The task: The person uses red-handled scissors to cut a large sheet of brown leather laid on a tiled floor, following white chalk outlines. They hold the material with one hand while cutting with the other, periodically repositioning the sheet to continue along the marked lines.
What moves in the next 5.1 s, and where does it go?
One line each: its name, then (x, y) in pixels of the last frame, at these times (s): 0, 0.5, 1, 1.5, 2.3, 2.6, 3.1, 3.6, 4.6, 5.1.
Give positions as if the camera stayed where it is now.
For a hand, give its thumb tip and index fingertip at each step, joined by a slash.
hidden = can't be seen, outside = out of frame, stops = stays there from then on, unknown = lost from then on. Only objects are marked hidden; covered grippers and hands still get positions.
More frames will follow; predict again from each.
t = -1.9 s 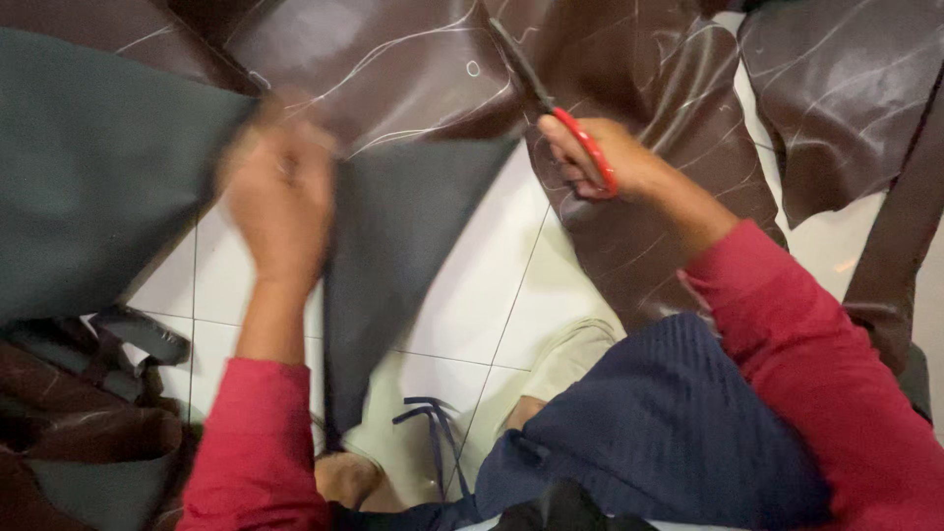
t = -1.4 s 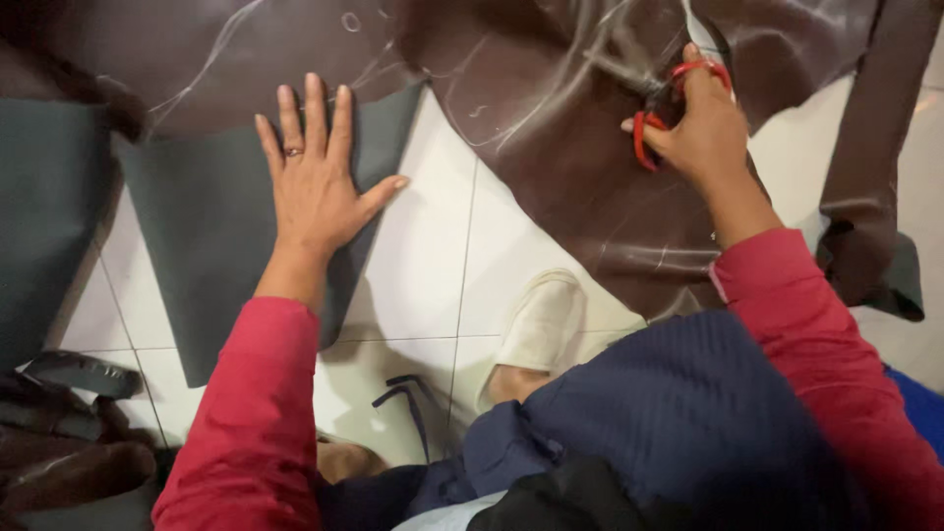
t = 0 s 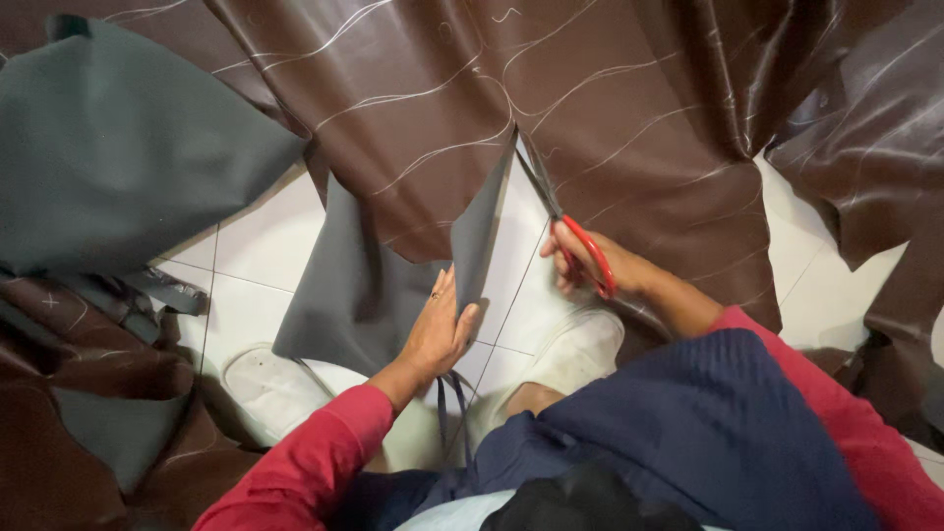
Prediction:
red-handled scissors: (558, 217) (538, 172) (543, 175) (546, 169) (532, 130) (529, 131) (515, 110) (513, 107) (483, 41) (475, 41)
large chalk-marked brown leather sheet: (494, 103) (489, 102) (488, 100) (482, 98) (465, 69) (461, 58) (460, 54) (457, 54) (435, 32) (421, 23)
left hand: (475, 306)/(468, 263) (488, 308)/(459, 268) (489, 309)/(465, 269) (489, 310)/(462, 271) (386, 285)/(343, 260) (412, 154)/(367, 99) (490, 101)/(475, 110) (476, 107)/(464, 117) (458, 117)/(454, 111) (450, 121)/(447, 119)
right hand: (563, 224)/(547, 255) (544, 177)/(540, 221) (545, 179)/(548, 222) (544, 175)/(554, 218) (528, 139)/(538, 182) (524, 138)/(533, 181) (522, 116)/(522, 164) (520, 109)/(526, 161) (490, 45)/(492, 106) (481, 45)/(488, 106)

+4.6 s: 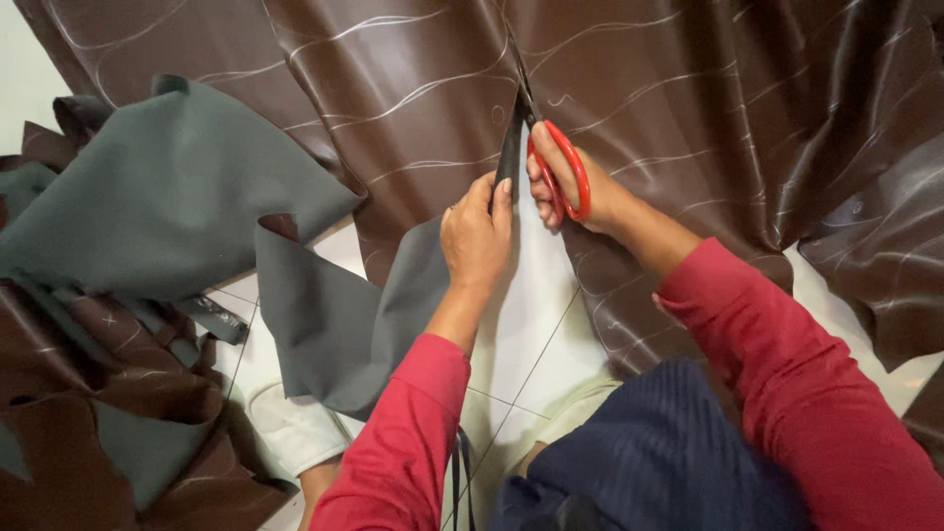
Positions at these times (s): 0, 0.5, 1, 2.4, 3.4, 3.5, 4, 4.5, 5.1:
red-handled scissors: (537, 121) (530, 121) (529, 124) (499, 35) (493, 15) outside outside outside outside
large chalk-marked brown leather sheet: (494, 111) (483, 102) (478, 101) (452, 80) (447, 79) (445, 76) (444, 74) (433, 51) (429, 46)
left hand: (505, 184)/(501, 177) (497, 186)/(494, 183) (493, 188)/(490, 189) (482, 200)/(474, 198) (480, 203)/(473, 201) (480, 204)/(474, 200) (480, 207)/(474, 204) stops
right hand: (543, 127)/(537, 176) (535, 126)/(534, 177) (529, 127)/(529, 176) (502, 32)/(509, 101) (493, 13)/(508, 81) outside/(500, 71) outside/(502, 65) outside/(477, 33) outside/(455, 2)

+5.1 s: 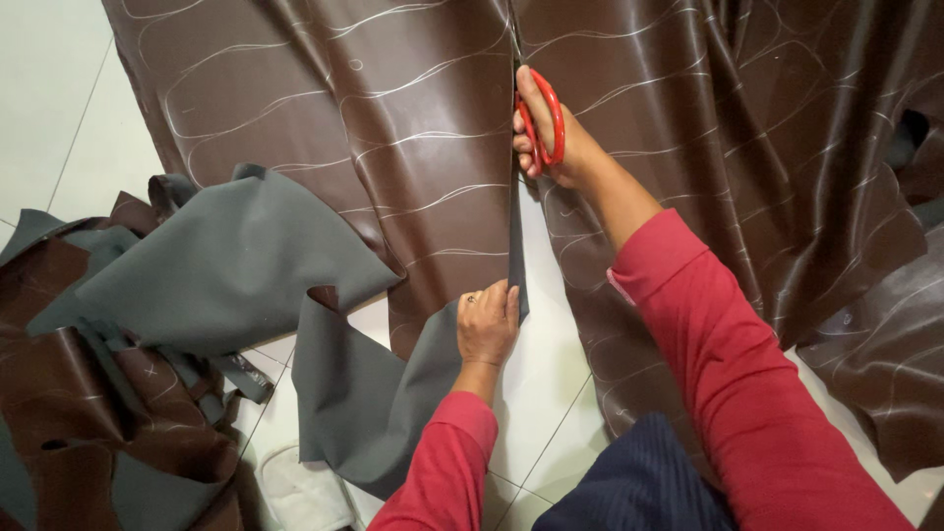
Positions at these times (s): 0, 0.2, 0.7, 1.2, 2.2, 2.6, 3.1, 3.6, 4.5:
red-handled scissors: (524, 68) (526, 66) (529, 70) (535, 39) (507, 9) (504, 6) (502, 6) outside (594, 348)
left hand: (515, 287)/(509, 286) (513, 288)/(508, 286) (512, 289)/(506, 289) (516, 289)/(509, 286) (519, 296)/(510, 293) (518, 298)/(509, 297) (516, 298)/(508, 296) (519, 298)/(510, 292) (525, 296)/(495, 261)
right hand: (520, 59)/(517, 123) (520, 57)/(517, 123) (521, 65)/(529, 126) (524, 36)/(546, 98) outside/(497, 64) outside/(498, 67) outside/(498, 65) outside/(502, 29) (584, 361)/(608, 338)

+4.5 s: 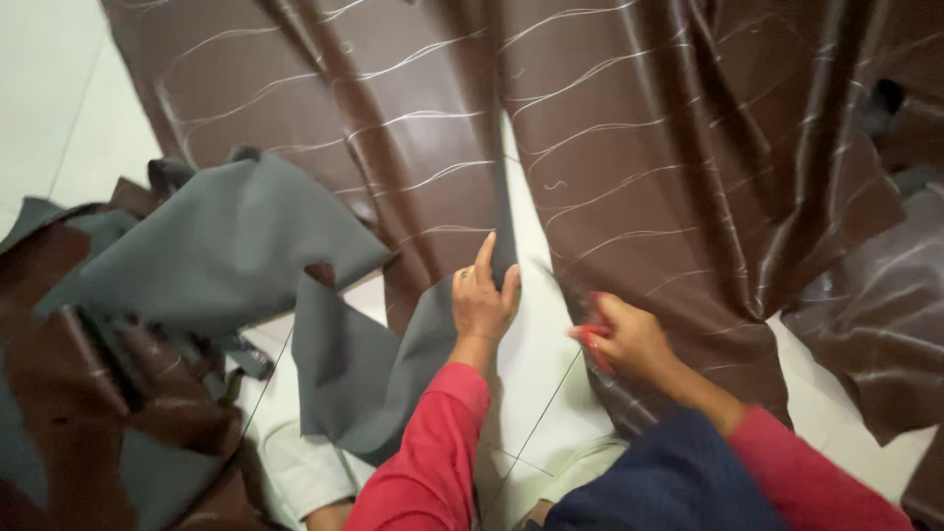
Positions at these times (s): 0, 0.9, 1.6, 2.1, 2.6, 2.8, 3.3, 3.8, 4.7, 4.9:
red-handled scissors: (583, 317) (775, 305) (800, 467) (786, 525) (809, 528) outside (904, 266) (865, 401) (695, 210) (694, 276)
large chalk-marked brown leather sheet: (479, 125) (583, 193) (591, 253) (599, 262) (588, 216) (611, 208) (556, 172) (572, 216) (568, 253) (591, 252)
left hand: (517, 270)/(488, 237) (496, 282)/(519, 250) (562, 431)/(590, 391) (558, 465)/(560, 472) (517, 261)/(516, 250) (588, 133)/(567, 75) (425, 144)/(393, 91) (493, 238)/(470, 187) (524, 209)/(492, 159) (549, 192)/(529, 140)
right hand: (574, 330)/(596, 308) (738, 309)/(766, 335) (769, 456)/(821, 463) (764, 511)/outside (780, 514)/outside (795, 508)/outside (863, 259)/(920, 256) (831, 390)/(878, 401) (670, 221)/(711, 177) unknown

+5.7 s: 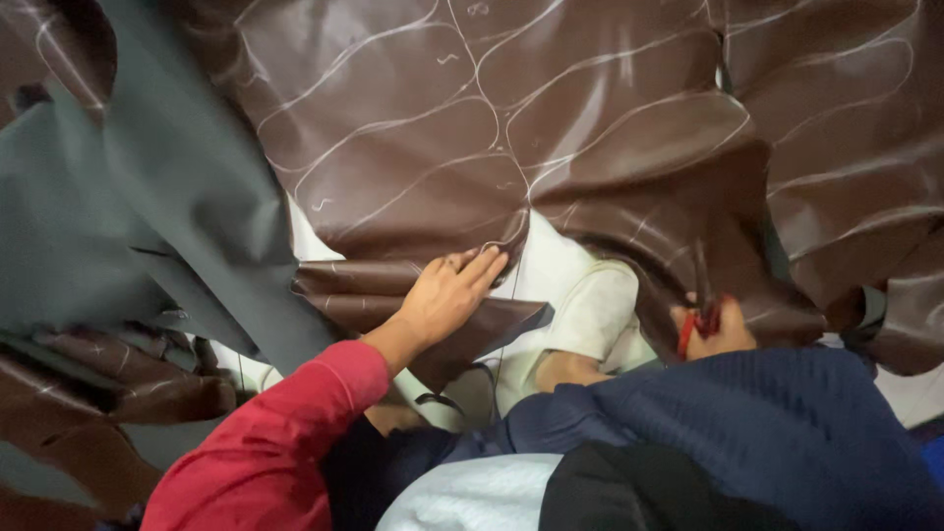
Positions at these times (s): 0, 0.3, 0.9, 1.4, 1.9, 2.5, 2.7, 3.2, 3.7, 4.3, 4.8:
red-handled scissors: (704, 302) (613, 288) (561, 254) (556, 255) (551, 256) (550, 252) (548, 251) (552, 259) (554, 239) stops
large chalk-marked brown leather sheet: (524, 133) (530, 150) (528, 160) (528, 164) (530, 166) (530, 168) (530, 168) (524, 170) (510, 171) stops
left hand: (482, 291)/(504, 251) (523, 278)/(523, 217) (522, 270)/(525, 224) (523, 274)/(525, 227) (524, 275)/(525, 229) (525, 278)/(526, 231) (523, 277)/(525, 230) (518, 279)/(519, 233) (512, 286)/(514, 239) stops
right hand: (675, 315)/(697, 304) (604, 312)/(608, 323) (558, 267)/(564, 301) (552, 265)/(557, 297) (553, 262)/(541, 305) (546, 265)/(532, 307) (544, 266)/(533, 308) (552, 266)/(545, 307) (555, 248)/(563, 281) (551, 247)/(567, 284) (553, 249)/(572, 287)

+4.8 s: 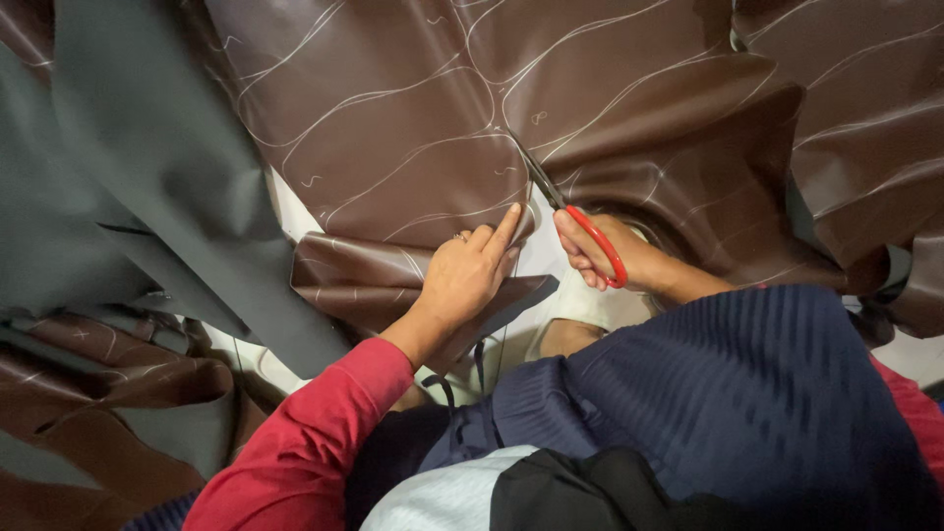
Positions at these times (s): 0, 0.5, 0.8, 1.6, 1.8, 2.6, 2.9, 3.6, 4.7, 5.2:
red-handled scissors: (561, 205) (569, 208) (567, 206) (550, 177) (553, 179) (550, 136) (551, 141) (525, 112) (502, 129) (515, 83)
large chalk-marked brown leather sheet: (513, 130) (509, 107) (508, 106) (507, 106) (506, 106) (505, 110) (503, 110) (492, 112) (474, 115) (473, 105)
left hand: (515, 256)/(515, 205) (544, 212)/(506, 136) (523, 203)/(510, 141) (524, 220)/(513, 161) (527, 225)/(515, 163) (526, 228)/(515, 168) (524, 228)/(511, 171) (514, 237)/(502, 178) (477, 249)/(463, 191) (491, 251)/(480, 188)
right hand: (561, 213)/(580, 253) (568, 216)/(588, 258) (566, 214)/(582, 256) (552, 186)/(557, 230) (557, 183)/(559, 228) (551, 141)/(567, 189) (548, 148)/(570, 190) (525, 121)/(533, 169) (498, 142)/(480, 173) (518, 89)/(527, 141)

